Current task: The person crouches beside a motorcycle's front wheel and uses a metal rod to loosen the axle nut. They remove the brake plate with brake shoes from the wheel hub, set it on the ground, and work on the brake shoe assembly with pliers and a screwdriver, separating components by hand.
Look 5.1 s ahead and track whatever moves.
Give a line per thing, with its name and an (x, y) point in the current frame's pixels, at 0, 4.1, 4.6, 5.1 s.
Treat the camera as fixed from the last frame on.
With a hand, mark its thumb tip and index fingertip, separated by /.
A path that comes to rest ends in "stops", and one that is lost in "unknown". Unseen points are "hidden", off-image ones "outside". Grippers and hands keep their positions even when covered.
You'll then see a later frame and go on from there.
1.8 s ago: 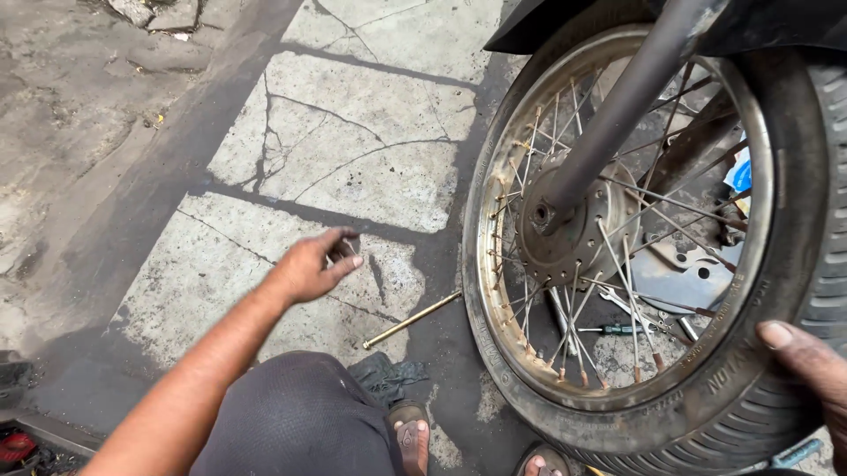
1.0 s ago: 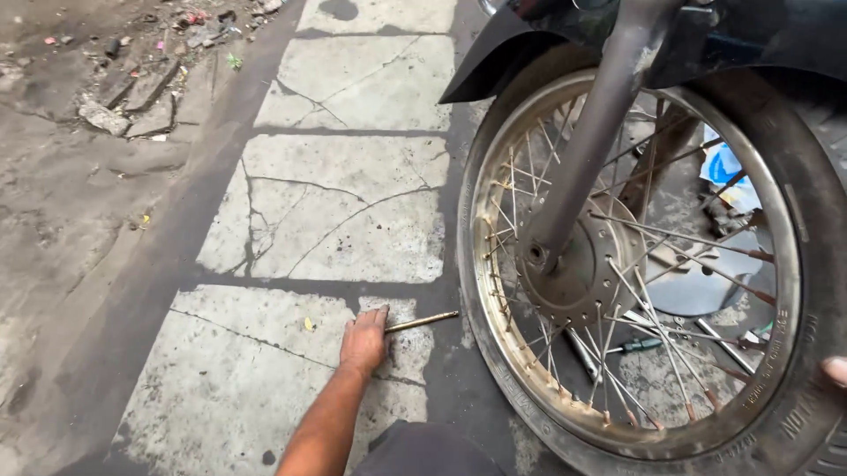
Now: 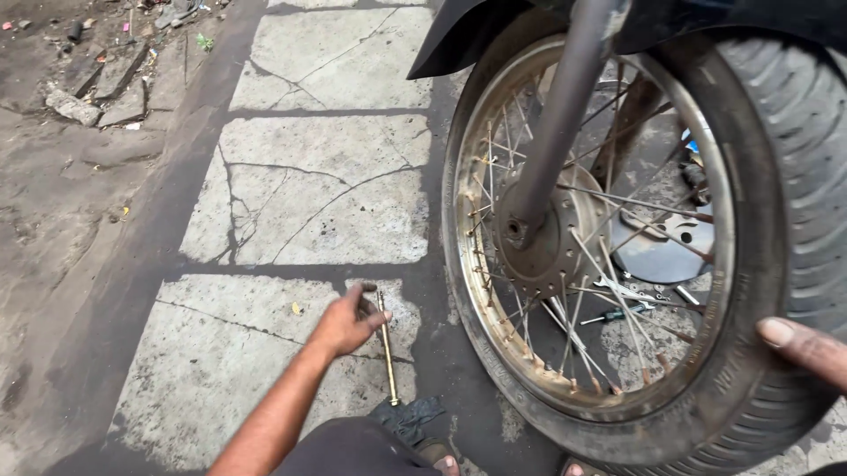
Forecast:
spoked motorcycle wheel: (596, 238) (527, 213) (558, 215) (690, 235)
black brake cable: hidden (712, 84) (766, 94) (825, 68)
left hand: (391, 318)/(376, 290) (351, 379)/(402, 343) (445, 335)/(454, 282) outside/(594, 366)
right hand: (774, 338)/(751, 357) (637, 218)/(621, 226) (678, 180)/(660, 187) (677, 183)/(661, 190)

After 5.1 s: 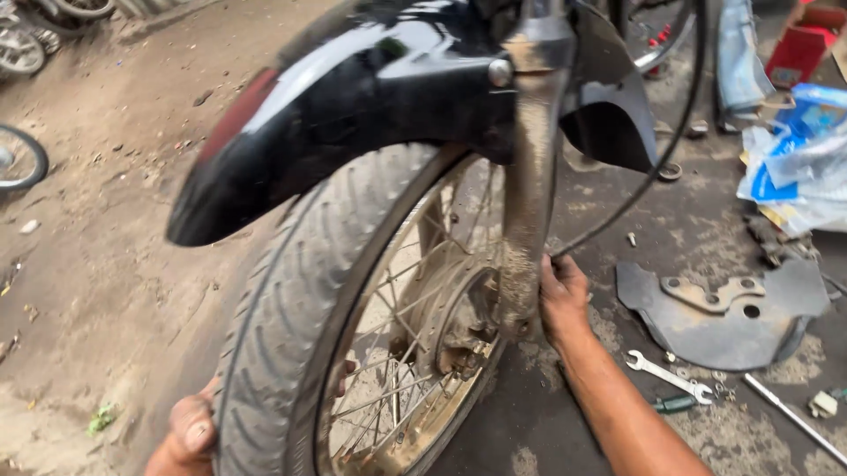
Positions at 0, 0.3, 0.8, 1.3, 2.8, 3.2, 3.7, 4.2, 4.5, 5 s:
spoked motorcycle wheel: (390, 317) (352, 350) (334, 350) (307, 392) (410, 293) (426, 288) (413, 285) (405, 313) stops
black brake cable: (675, 139) (607, 186) (519, 264) (619, 173) (714, 191) (721, 193) outside (675, 171) stops
round brake plate with brake shoes: (466, 331) (466, 331) (466, 331) (466, 331) (491, 338) (499, 338) (499, 346) (484, 336) (476, 336) (481, 359)
left hand: outside/(312, 420) (208, 443)/(320, 344) (199, 472)/(323, 365) (184, 439)/(163, 321) (560, 348)/(538, 338) (579, 358)/(530, 335) (578, 368)/(529, 338) (546, 437)/(527, 404) (496, 415)/(469, 389) (506, 421)/(478, 384)
right hand: (544, 256)/(534, 262) (524, 289)/(530, 271) (540, 269)/(545, 261) (530, 280)/(538, 271) (559, 267)/(549, 271) (560, 263)/(554, 268) (746, 160)/(719, 170) (550, 287)/(543, 261) (510, 299)/(507, 286) (511, 300)/(507, 297)

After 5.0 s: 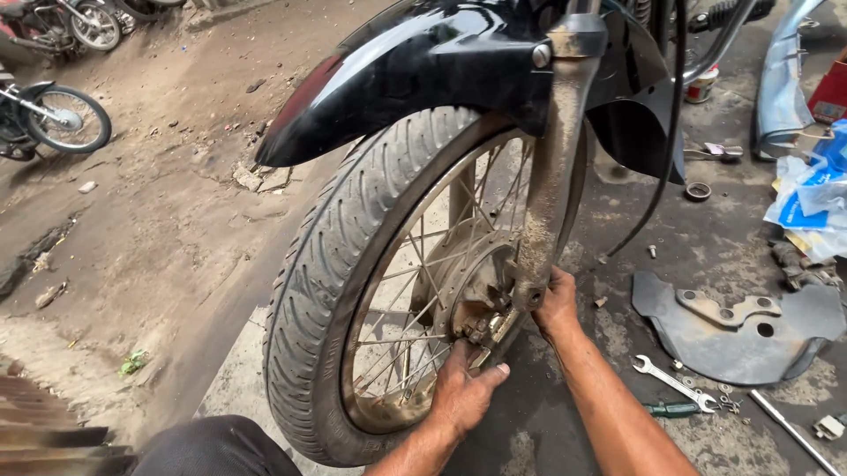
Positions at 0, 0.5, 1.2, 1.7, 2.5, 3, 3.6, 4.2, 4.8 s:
round brake plate with brake shoes: (487, 315) (487, 312) (488, 306) (485, 309) (487, 325) (496, 378) (584, 410) (576, 419) (546, 421)
left hand: (503, 368)/(480, 341) (487, 380)/(482, 345) (496, 397)/(489, 341) (504, 413)/(503, 356) (504, 434)/(510, 375) (508, 465)/(501, 425) outside/(530, 463) (519, 399)/(525, 384) (531, 408)/(505, 410)
right hand: (518, 274)/(515, 272) (522, 283)/(521, 282) (529, 277)/(526, 277) (531, 274)/(531, 265) (536, 287)/(534, 277) (527, 337)/(524, 337) (625, 463)/(607, 456) (618, 381)/(607, 368) (613, 420)/(584, 413)

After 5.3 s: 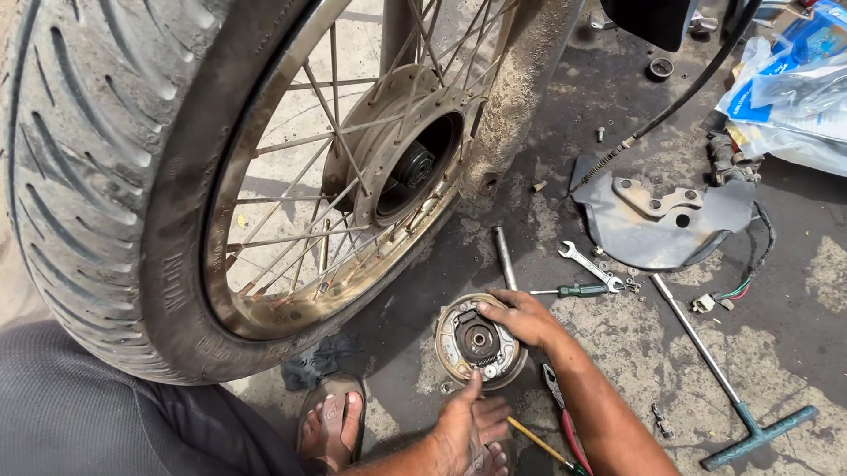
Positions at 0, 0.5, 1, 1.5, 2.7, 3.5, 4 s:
round brake plate with brake shoes: (479, 340) (478, 330) (466, 318) (475, 318) (474, 307) stops
short dark green screwdriver: (573, 291) (573, 291) (573, 291) (544, 264) (531, 278) (500, 228) (476, 222)
red-handled pliers: (565, 416) (565, 416) (565, 416) (565, 416) (562, 374) (587, 414) (614, 328)
left hand: (479, 373)/(496, 392) (439, 306)/(425, 293) (442, 333)/(424, 325) (449, 335)/(424, 327) (536, 381)/(556, 348) (517, 343)/(522, 314) (519, 328)/(516, 305)
right hand: (485, 304)/(493, 293) (515, 345)/(529, 332) (489, 323)/(512, 295) (575, 290)/(573, 269) (567, 419)/(581, 385) (573, 453)/(573, 434) (593, 359)/(627, 332)

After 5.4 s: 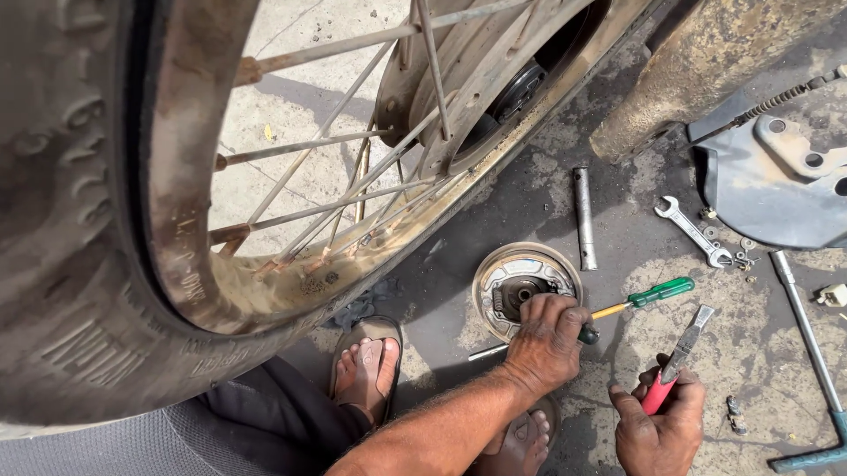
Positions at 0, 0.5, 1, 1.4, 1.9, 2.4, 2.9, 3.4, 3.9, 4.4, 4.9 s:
short dark green screwdriver: (585, 333) (585, 329) (573, 349) (579, 341) (581, 337) (580, 353) (569, 341) (584, 325) (578, 322) (573, 316) (576, 315)
red-handled pliers: (674, 364) (613, 357) (609, 395) (695, 382) (755, 454) (727, 381) (709, 371) (700, 366) (685, 351) (663, 360) (691, 351)
left hand: (573, 339)/(588, 315) (582, 337)/(586, 311) (571, 346)/(579, 321) (576, 344)/(579, 323) (570, 347)/(580, 319) (558, 348)/(589, 327) (575, 368)/(624, 359) (578, 327)/(593, 308) (574, 330)/(582, 308) (569, 321)/(575, 300) (568, 330)/(577, 309)
right hand: (614, 390)/(661, 365) (611, 397)/(643, 360) (604, 411)/(636, 387) (641, 397)/(682, 375) (670, 389)/(681, 387) (653, 386)/(702, 382) (643, 380)/(682, 371) (643, 380)/(676, 369) (631, 377)/(665, 360) (637, 384)/(683, 365) (630, 372)/(671, 355)

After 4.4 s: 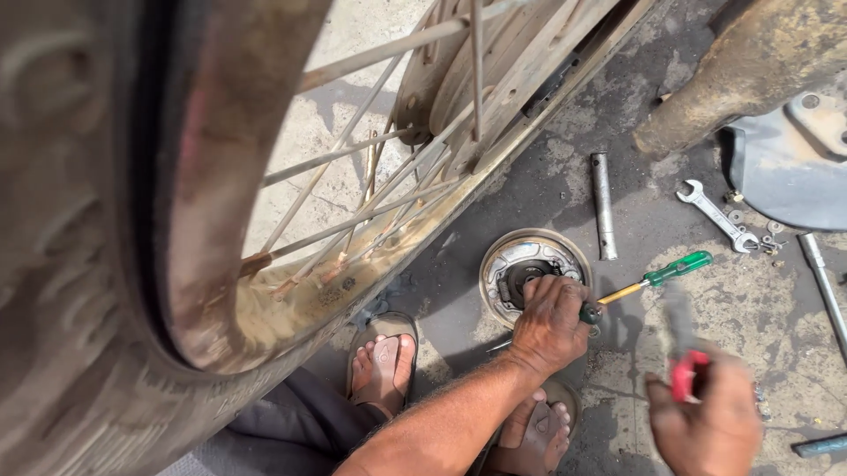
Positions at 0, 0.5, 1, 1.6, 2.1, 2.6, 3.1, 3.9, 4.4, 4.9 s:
short dark green screwdriver: (588, 312) (591, 311) (593, 336) (592, 328) (592, 326) (618, 364) (605, 328) (605, 331) (598, 331) (590, 333)
red-handled pliers: (684, 354) (711, 346) (717, 350) (671, 339) (654, 357) (623, 285) (625, 299) (614, 332) (757, 355) (772, 402)
left hand: (584, 317)/(589, 296) (582, 325)/(592, 305) (579, 333)/(601, 319) (580, 334)/(594, 309) (581, 336)/(591, 314) (599, 357)/(625, 340) (599, 339)/(609, 312) (602, 345)/(603, 316) (594, 343)/(596, 320) (586, 329)/(581, 300)
right hand: (657, 379)/(705, 358) (649, 368)/(693, 350) (647, 372)/(689, 354) (650, 378)/(696, 349) (609, 381)/(641, 364) (589, 321)/(612, 305) (588, 329)/(607, 319) (585, 339)/(602, 327) (703, 378)/(738, 365) (672, 371)/(703, 364)

